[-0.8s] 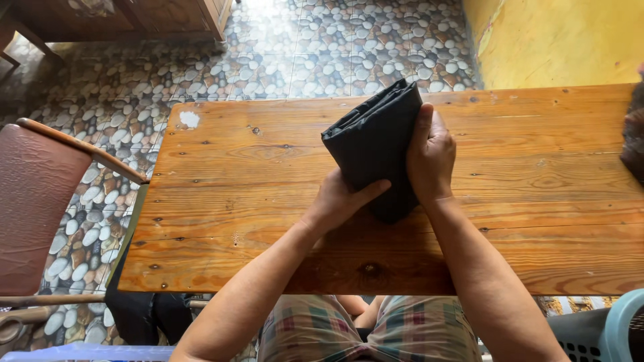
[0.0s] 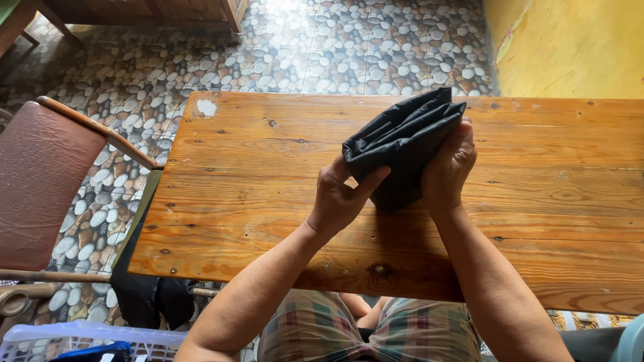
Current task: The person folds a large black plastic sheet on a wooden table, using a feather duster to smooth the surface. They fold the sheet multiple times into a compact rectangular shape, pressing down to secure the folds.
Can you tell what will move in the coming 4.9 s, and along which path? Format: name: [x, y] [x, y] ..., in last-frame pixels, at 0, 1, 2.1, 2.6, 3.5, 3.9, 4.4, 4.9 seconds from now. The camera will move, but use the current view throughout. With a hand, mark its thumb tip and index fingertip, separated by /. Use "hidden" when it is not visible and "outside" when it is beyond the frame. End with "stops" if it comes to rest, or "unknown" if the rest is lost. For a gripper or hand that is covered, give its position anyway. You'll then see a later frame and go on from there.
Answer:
folded black plastic sheet: [402, 149] [398, 172] [379, 160] [385, 179] [380, 128] [388, 127] [398, 128] [411, 139]
left hand: [388, 171]/[377, 163] [377, 177]/[360, 128] [327, 126]/[329, 148] [354, 143]/[349, 141] [369, 105]/[348, 123] [370, 101]/[356, 124] [379, 107]/[367, 124] [373, 117]/[377, 132]
right hand: [468, 124]/[441, 140] [408, 158]/[422, 136] [395, 139]/[418, 128] [393, 145]/[413, 140] [439, 113]/[418, 112] [409, 118]/[401, 121] [412, 116]/[419, 131] [446, 100]/[442, 122]

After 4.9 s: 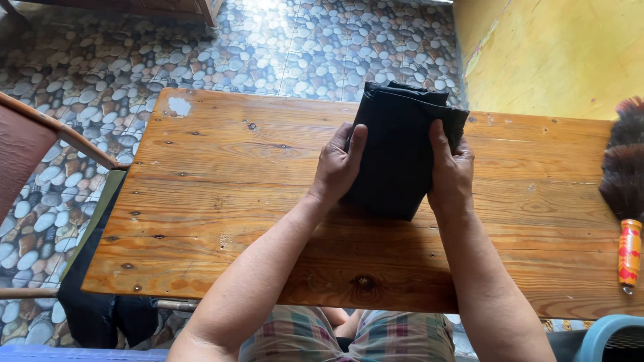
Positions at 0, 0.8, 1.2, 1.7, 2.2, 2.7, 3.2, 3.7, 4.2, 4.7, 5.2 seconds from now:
folded black plastic sheet: [399, 149] [399, 146] [395, 147] [393, 139] [388, 130] [372, 159] [372, 216] [391, 185] [399, 195] [398, 189] [400, 195]
left hand: [362, 125]/[364, 140] [363, 133]/[365, 129] [365, 135]/[366, 130] [355, 126]/[356, 126] [345, 115]/[348, 121] [366, 127]/[341, 151] [375, 158]/[371, 163] [387, 146]/[369, 149] [385, 142]/[357, 137] [367, 145]/[349, 130] [397, 170]/[366, 139]
right hand: [437, 112]/[431, 134] [409, 149]/[455, 104] [412, 146]/[451, 109] [412, 144]/[442, 106] [394, 139]/[411, 139] [396, 146]/[467, 99] [371, 164]/[375, 149] [415, 133]/[421, 153] [387, 146]/[397, 157] [385, 143]/[394, 156] [375, 147]/[392, 159]

